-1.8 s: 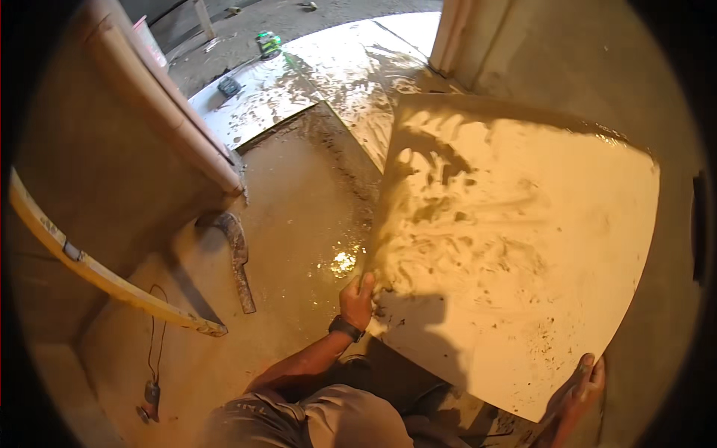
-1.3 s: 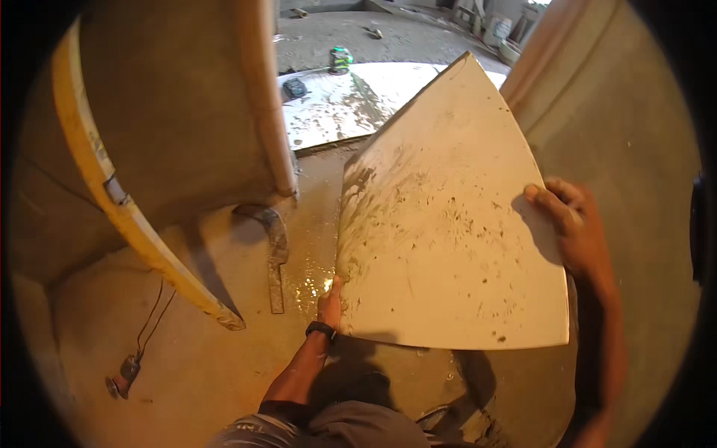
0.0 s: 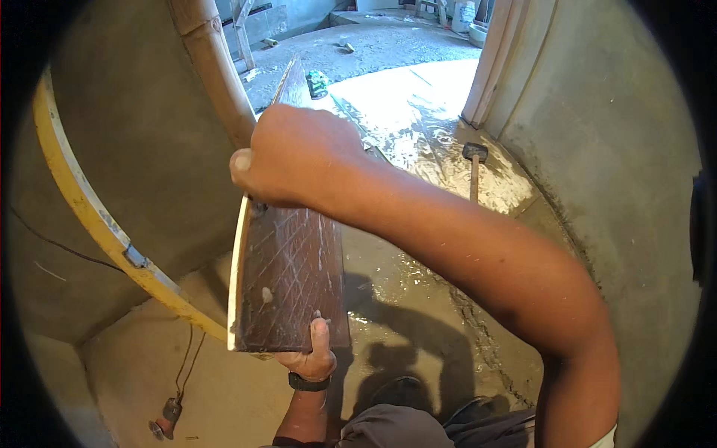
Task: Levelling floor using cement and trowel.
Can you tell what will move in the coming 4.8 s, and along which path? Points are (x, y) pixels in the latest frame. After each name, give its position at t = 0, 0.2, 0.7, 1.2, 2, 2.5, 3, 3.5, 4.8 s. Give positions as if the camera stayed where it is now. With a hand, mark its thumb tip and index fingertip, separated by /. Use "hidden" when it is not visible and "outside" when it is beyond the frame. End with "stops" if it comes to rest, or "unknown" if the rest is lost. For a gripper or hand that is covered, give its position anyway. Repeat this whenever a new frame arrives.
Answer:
large cream tile with reddish-brown back: (289, 241) (271, 246) (271, 223) (291, 236) hidden hidden hidden hidden hidden
left hand: (310, 322)/(304, 309) (292, 334)/(282, 321) (276, 333)/(261, 319) (312, 337)/(292, 321) (534, 326)/(534, 308) (520, 388)/(518, 372) (544, 402)/(556, 387) (559, 402)/(567, 387) (562, 408)/(570, 392)
right hand: (251, 161)/(284, 161) (219, 199)/(258, 198) (185, 213)/(240, 214) (446, 303)/(460, 295) (578, 425)/(581, 422) outside unknown

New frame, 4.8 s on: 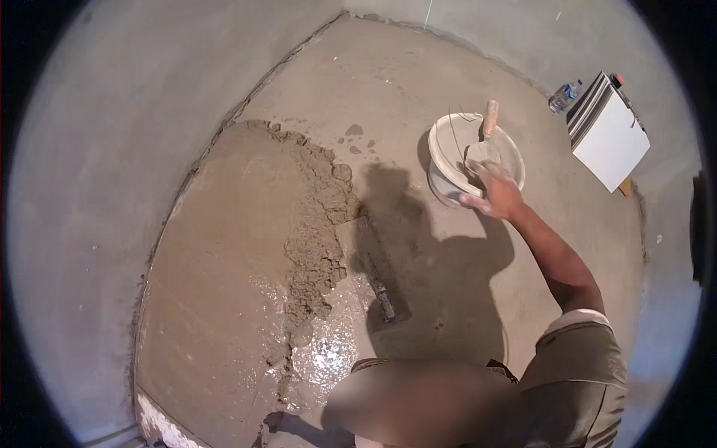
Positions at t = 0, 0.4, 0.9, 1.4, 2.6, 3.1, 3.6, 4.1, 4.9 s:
white cement bucket with wire handle: (473, 159) (471, 163) (461, 169) stops
wooden-handled masonry trowel: (483, 139) (483, 139) (477, 166) (489, 167) (499, 177) (487, 193) (473, 203) (474, 198) (472, 196)
left hand: outside/(260, 436) outside/(259, 435) outside/(262, 447) outside/(264, 447) outside outside/(255, 447) outside/(255, 444) outside/(255, 447) outside
right hand: (464, 195)/(471, 161) (488, 210)/(497, 201) (473, 179)/(479, 176) (522, 205)/(526, 187) (510, 227)/(520, 228) (492, 222)/(494, 224) (461, 216)/(465, 231) (466, 217)/(464, 223) (466, 241)/(469, 248)

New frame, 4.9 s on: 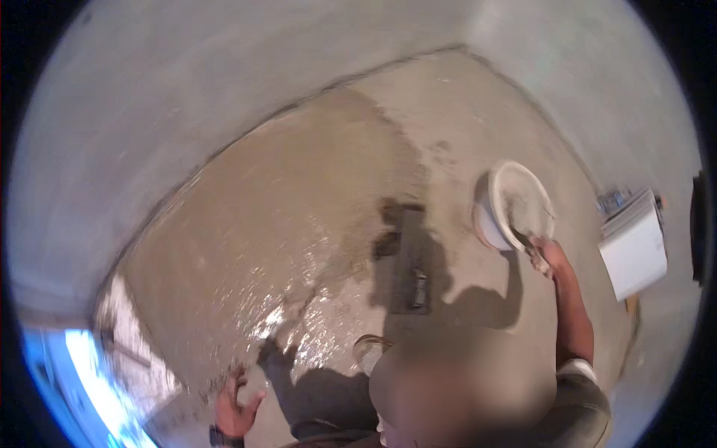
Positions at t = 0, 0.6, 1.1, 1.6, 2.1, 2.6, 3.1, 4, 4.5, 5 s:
wooden-handled masonry trowel: (524, 233) (522, 299) (251, 387) (142, 356) (132, 338) (168, 366) (184, 381) (178, 387) (180, 384) (184, 387)
rectangular float trowel with black handle: (414, 264) (414, 264) (414, 264) (414, 264) (414, 264) (414, 264) (414, 264) (434, 236) (449, 289) (452, 269)
left hand: (265, 395)/(241, 369) outside/(201, 419) outside outside outside (177, 381)/(189, 384) (196, 393)/(208, 394) (190, 401)/(198, 399) (193, 396)/(201, 394) (195, 400)/(204, 397)
right hand: (532, 236)/(531, 243) (530, 303)/(523, 309) (269, 410)/(275, 398) (149, 366)/(156, 363) (141, 357)/(145, 349) (192, 397)/(194, 371) (220, 394)/(229, 372) (349, 317)/(372, 307) (397, 353)/(415, 344) (397, 333)/(412, 331)

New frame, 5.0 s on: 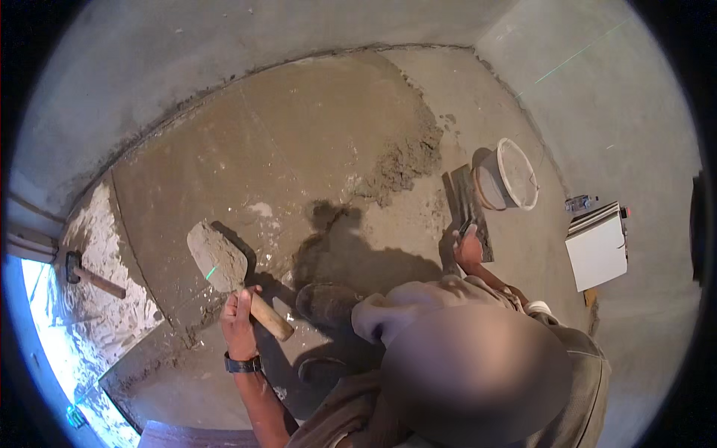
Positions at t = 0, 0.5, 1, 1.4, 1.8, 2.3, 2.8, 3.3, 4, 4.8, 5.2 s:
wooden-handled masonry trowel: (229, 272) (200, 304) (182, 321) (175, 310) (174, 304) (177, 304) (181, 306) (187, 306) (201, 292) (215, 266) (220, 260)
rectangular float trowel with black handle: (470, 214) (378, 140) (121, 189) (110, 191) (113, 183) (116, 181) (120, 175) (134, 165) (173, 134) (212, 103) (237, 92)
left hand: (243, 291)/(255, 289) (221, 331)/(230, 329) (204, 351)/(210, 345) (197, 340)/(203, 332) (194, 332)/(200, 324) (194, 331)/(202, 324) (200, 333)/(206, 326) (207, 333)/(213, 325) (222, 320)/(228, 315) (236, 295)/(241, 291) (241, 290)/(245, 286)
right hand: (457, 234)/(467, 236) (357, 179)/(375, 173) (117, 178)/(127, 189) (108, 176)/(113, 188) (111, 167)/(116, 177) (115, 166)/(122, 173) (120, 161)/(129, 171) (135, 148)/(147, 157) (176, 122)/(189, 127) (224, 94)/(226, 104) (246, 84)/(247, 94)

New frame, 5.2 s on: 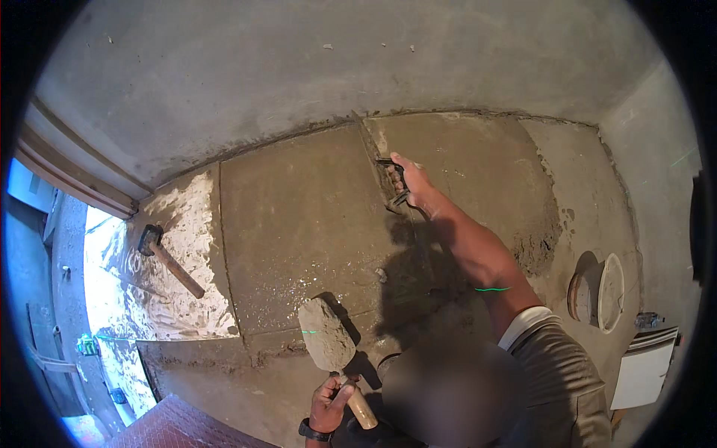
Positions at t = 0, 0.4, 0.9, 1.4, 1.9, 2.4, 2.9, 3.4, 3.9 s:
wooden-handled masonry trowel: (333, 352) (334, 352) (332, 353) (330, 354) (329, 360) (331, 364) (325, 378) (313, 379) (304, 369)
rectangular float trowel with black handle: (381, 166) (406, 161) (387, 167) (399, 168) (422, 174) (446, 183) (529, 295) (517, 380) (517, 380)
left hand: (350, 387)/(353, 381) (353, 387)/(356, 381) (351, 389)/(354, 381) (348, 389)/(351, 382) (348, 396)/(351, 388) (348, 402)/(351, 393) (340, 412)/(345, 407) (341, 407)/(340, 405) (337, 395)/(341, 386)
right hand: (391, 156)/(389, 166) (420, 151)/(414, 166) (400, 155)/(398, 165) (412, 155)/(408, 168) (437, 158)/(433, 169) (453, 169)/(452, 182) (536, 294)/(534, 296) (473, 360)/(477, 352) (335, 410)/(336, 403)

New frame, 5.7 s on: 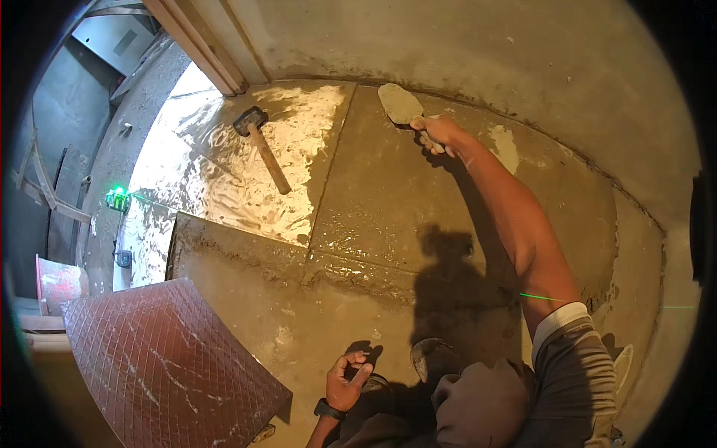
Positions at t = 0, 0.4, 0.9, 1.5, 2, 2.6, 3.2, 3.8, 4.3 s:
wooden-handled masonry trowel: (408, 112) (386, 112) (373, 133) (355, 224) (364, 210) (382, 127) (378, 115) (374, 112) (375, 130)
left hand: (369, 366)/(362, 355) (363, 365)/(355, 356) (354, 369)/(346, 361) (354, 375)/(347, 364) (352, 383)/(345, 374) (355, 373)/(349, 364) (355, 357)/(347, 349) (352, 359)/(344, 350) (351, 362)/(344, 353)
right hand: (414, 122)/(417, 134) (394, 125)/(401, 136) (390, 148)/(396, 155) (381, 248)/(389, 244) (390, 235)/(396, 227) (398, 135)/(406, 144) (389, 120)/(396, 131) (380, 117)/(384, 127) (391, 135)/(401, 146)

